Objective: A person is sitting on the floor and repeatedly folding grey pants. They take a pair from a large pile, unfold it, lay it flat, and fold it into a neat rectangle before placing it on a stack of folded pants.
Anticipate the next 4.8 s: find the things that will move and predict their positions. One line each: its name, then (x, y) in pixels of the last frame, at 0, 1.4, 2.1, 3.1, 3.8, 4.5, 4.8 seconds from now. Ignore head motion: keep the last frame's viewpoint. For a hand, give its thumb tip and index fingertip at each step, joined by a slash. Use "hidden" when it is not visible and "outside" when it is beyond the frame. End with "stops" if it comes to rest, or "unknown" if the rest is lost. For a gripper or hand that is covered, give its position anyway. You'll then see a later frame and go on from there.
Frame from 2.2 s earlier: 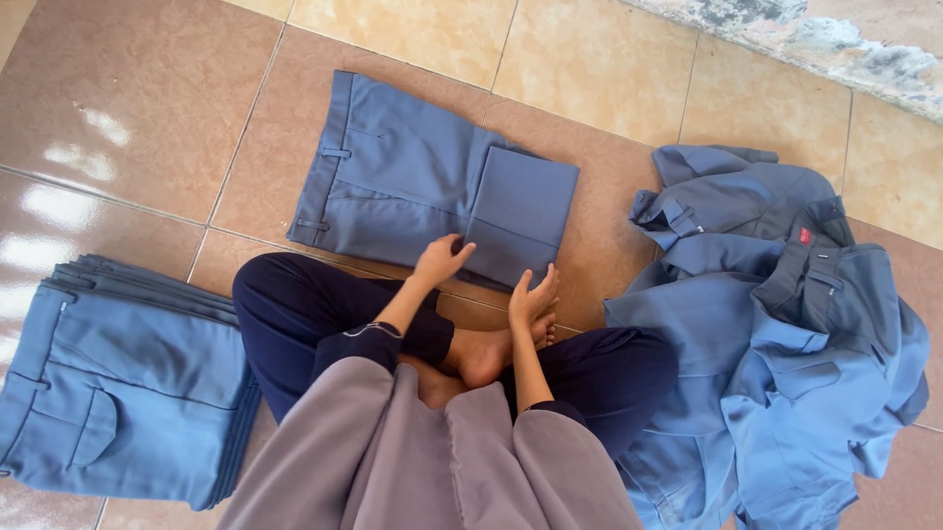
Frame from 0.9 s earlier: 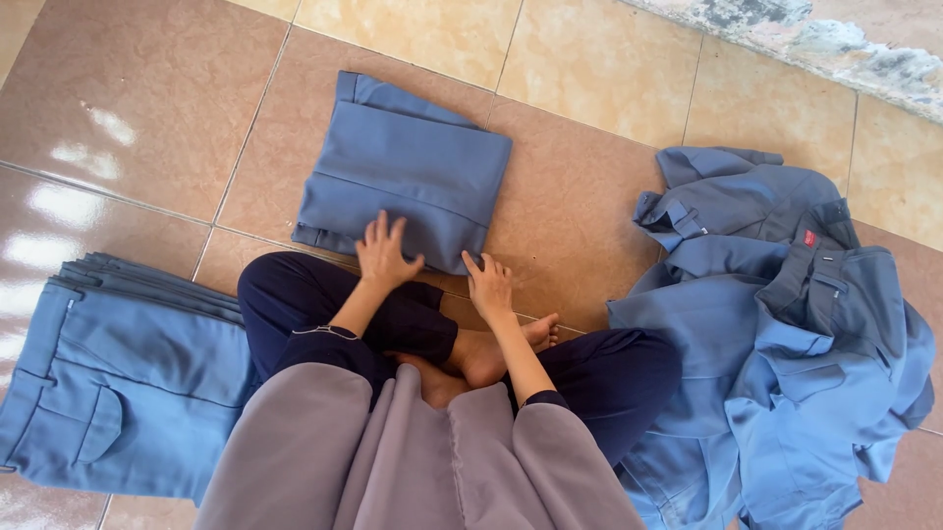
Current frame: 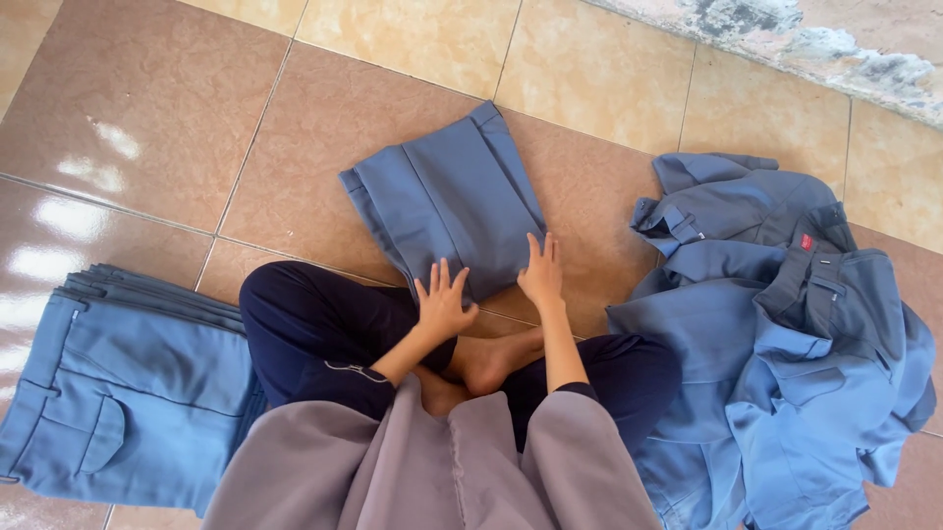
grey-blue pants: (446, 203) (493, 204) (487, 204) (486, 207) (485, 209) (560, 171) (511, 192)
left hand: (472, 309)/(468, 271) (427, 247)/(412, 228) (425, 246)/(398, 239) (421, 254)/(399, 254) (462, 296)/(460, 238) (543, 281)/(545, 264) (504, 264)/(500, 253)
right hand: (528, 271)/(531, 236) (511, 288)/(519, 283) (514, 285)/(516, 283) (513, 271)/(517, 281) (518, 276)/(547, 270) (498, 210)/(521, 174) (425, 263)/(430, 231)

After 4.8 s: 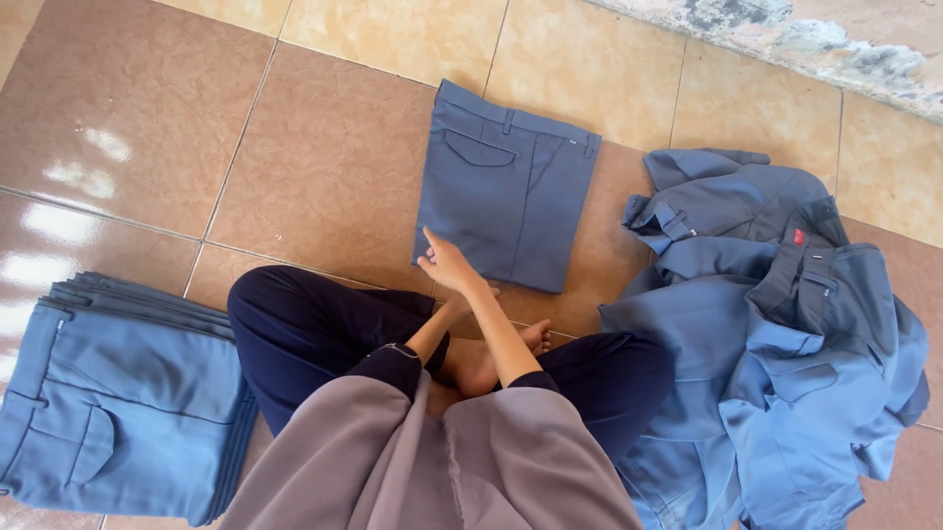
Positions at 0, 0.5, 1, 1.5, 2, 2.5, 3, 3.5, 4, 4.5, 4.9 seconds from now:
grey-blue pants: (505, 188) (506, 187) (484, 198) (481, 200) (481, 202) (481, 204) (479, 212) (480, 212) (481, 229) (492, 234) (458, 223)
left hand: (499, 261)/(495, 250) (433, 246)/(410, 237) (409, 261)/(394, 243) (409, 233)/(397, 226) (417, 236)/(395, 233) (430, 261)/(409, 254) (422, 234)/(393, 235) (403, 226)/(390, 220) (425, 216)/(410, 221) (422, 199)/(417, 202) (340, 205)/(341, 198)
right hand: (419, 262)/(424, 229) (549, 274)/(565, 261) (529, 281)/(546, 269) (537, 270)/(550, 259) (534, 268)/(538, 266) (523, 275)/(528, 275) (526, 267)/(532, 264) (534, 251)/(552, 252) (532, 246)/(543, 256) (558, 232)/(571, 236) (541, 212)/(551, 202)

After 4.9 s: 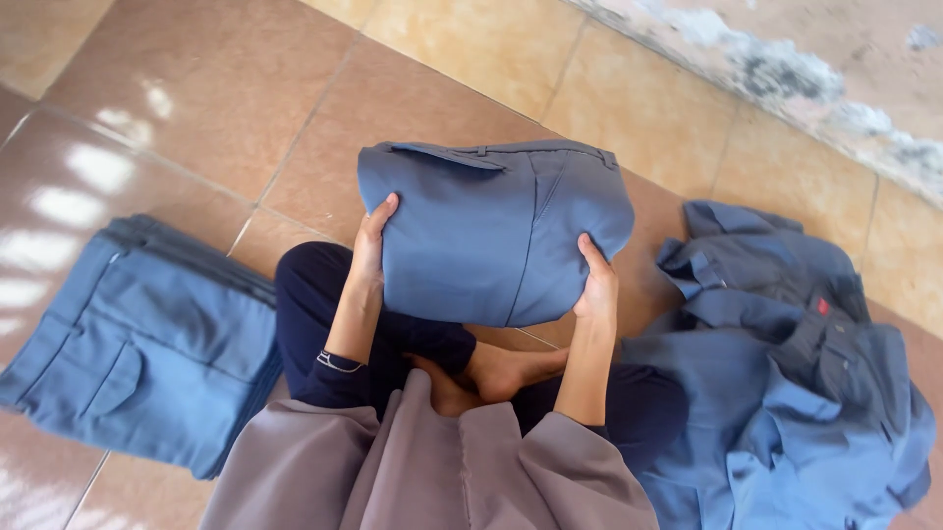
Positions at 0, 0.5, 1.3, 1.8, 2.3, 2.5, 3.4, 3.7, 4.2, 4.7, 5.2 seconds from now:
grey-blue pants: (489, 233) (374, 221) (138, 298) (201, 322) (198, 337) (470, 204) stops
left hand: (401, 191)/(398, 186) (188, 257)/(199, 250) outside/(31, 424) (148, 433)/(149, 437) (170, 413)/(110, 459) (191, 369)/(132, 380) (472, 231)/(453, 198) (505, 240)/(492, 205) (438, 216)/(416, 177) (410, 209)/(380, 172) (589, 266)/(585, 220)
right hand: (582, 234)/(590, 227) (445, 193)/(447, 173) (173, 243)/(202, 229) (290, 277)/(290, 274) (250, 305)/(229, 269) (213, 351)/(192, 317) (500, 250)/(527, 222) (525, 251)/(554, 222) (460, 228)/(485, 189) (451, 227)/(475, 186) (605, 296)/(651, 278)

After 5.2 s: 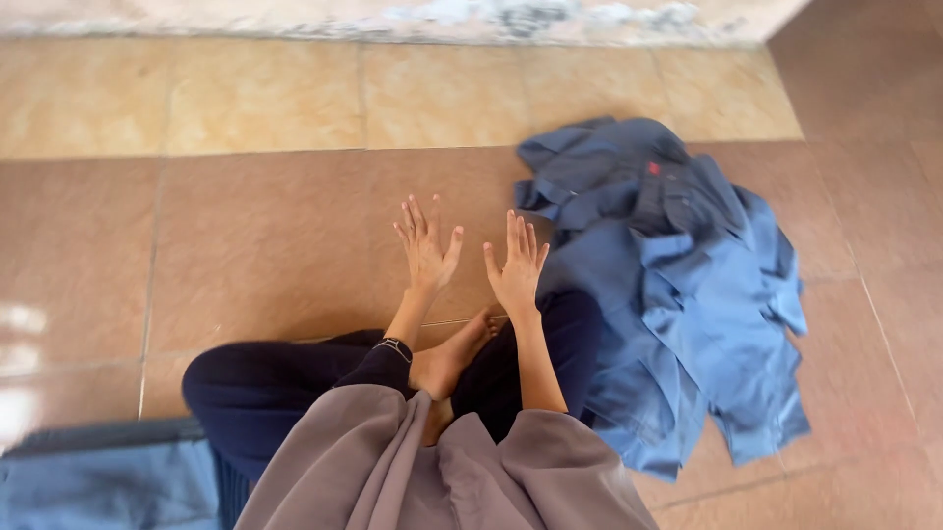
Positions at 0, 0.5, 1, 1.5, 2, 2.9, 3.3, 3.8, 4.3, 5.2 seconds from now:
grey-blue pants with red label: (695, 243) (695, 243) (695, 243) (683, 262) (655, 285) (650, 290) (658, 283) (637, 293) (610, 276) (395, 211)
left hand: (461, 231)/(436, 197) (595, 280)/(587, 237) (634, 311)/(620, 291) (618, 292)/(611, 288) (587, 318)/(575, 311) (641, 314)/(605, 308) (634, 287)/(614, 287) (590, 301)/(589, 300) (544, 295)/(545, 274) (354, 247)/(350, 225)
right hand: (487, 246)/(511, 212) (609, 292)/(650, 276) (630, 329)/(656, 319) (628, 311)/(629, 304) (605, 349)/(598, 344) (623, 341)/(622, 348) (623, 358)/(687, 327) (615, 345)/(690, 332) (649, 328)/(696, 311) (447, 227)/(451, 211)

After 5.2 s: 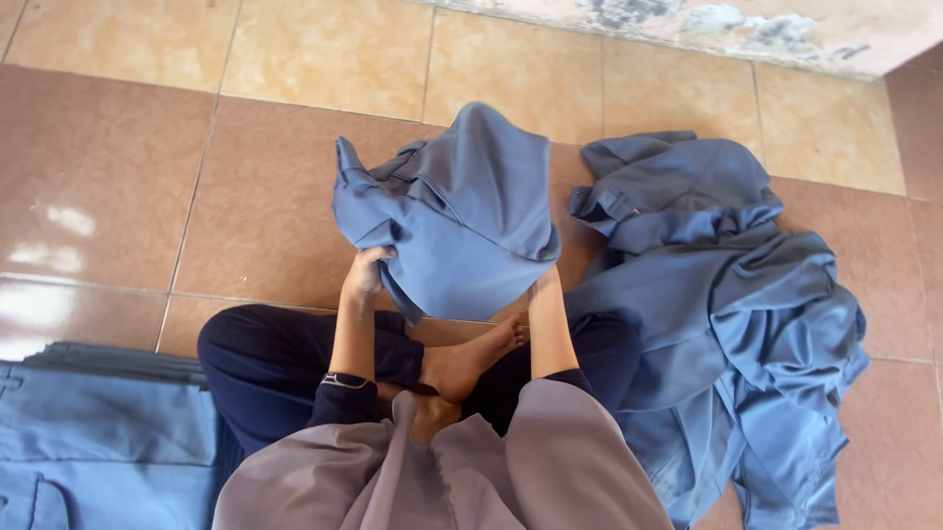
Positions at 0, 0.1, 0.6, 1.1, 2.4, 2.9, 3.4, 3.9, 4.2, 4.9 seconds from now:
grey-blue pants with red label: (454, 213) (442, 226) (426, 223) (429, 227) (431, 246) (432, 257) (438, 271) stops
left hand: (404, 243)/(404, 217) (403, 237)/(381, 224) (433, 249)/(379, 235) (396, 274)/(376, 247) (418, 261)/(414, 266) (428, 299)/(424, 306) (452, 243)/(414, 228) (449, 267)/(430, 248) (441, 274)/(435, 253) (415, 242)/(403, 253)
right hand: (500, 235)/(508, 218) (489, 236)/(493, 220) (491, 287)/(496, 256) (481, 289)/(504, 244) (467, 282)/(466, 294) (461, 230)/(497, 209) (481, 294)/(470, 276) (473, 241)/(492, 223) (461, 242)/(478, 230) (505, 225)/(506, 243)

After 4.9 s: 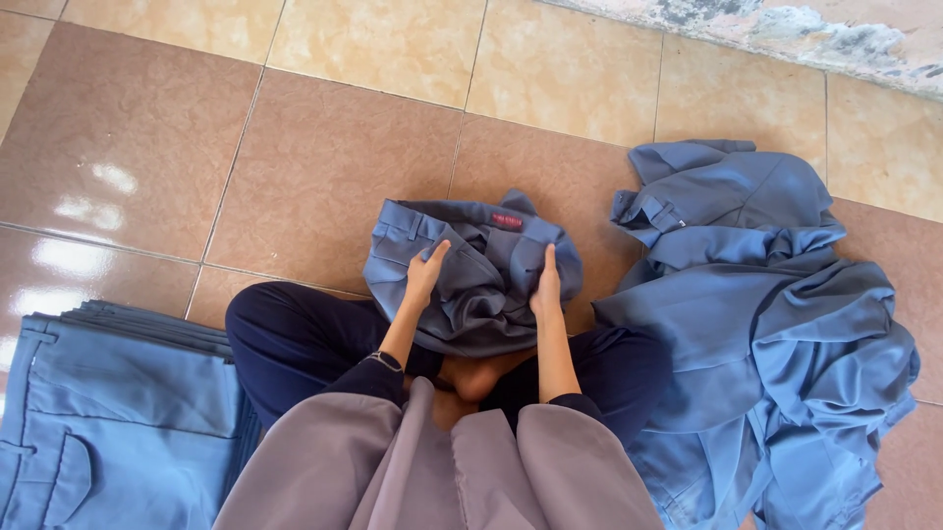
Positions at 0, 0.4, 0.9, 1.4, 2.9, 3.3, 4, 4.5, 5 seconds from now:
grey-blue pants with red label: (474, 275) (483, 265) (488, 228) (495, 261) (475, 187) (466, 224) (445, 201) (438, 220) (436, 217)
left hand: (450, 240)/(435, 249) (441, 186)/(433, 182) (448, 139)/(455, 143) (488, 194)/(453, 161) (289, 160)/(270, 157) (331, 177)/(291, 170) (280, 168)/(297, 161) (247, 173)/(257, 165) (250, 165)/(262, 152)
right hand: (545, 232)/(542, 249) (552, 204)/(572, 204) (520, 203)/(518, 184) (473, 234)/(469, 205) (659, 189)/(680, 175) (547, 275)/(558, 255) (614, 217)/(611, 205) (497, 291)/(508, 265) (501, 296)/(508, 268)

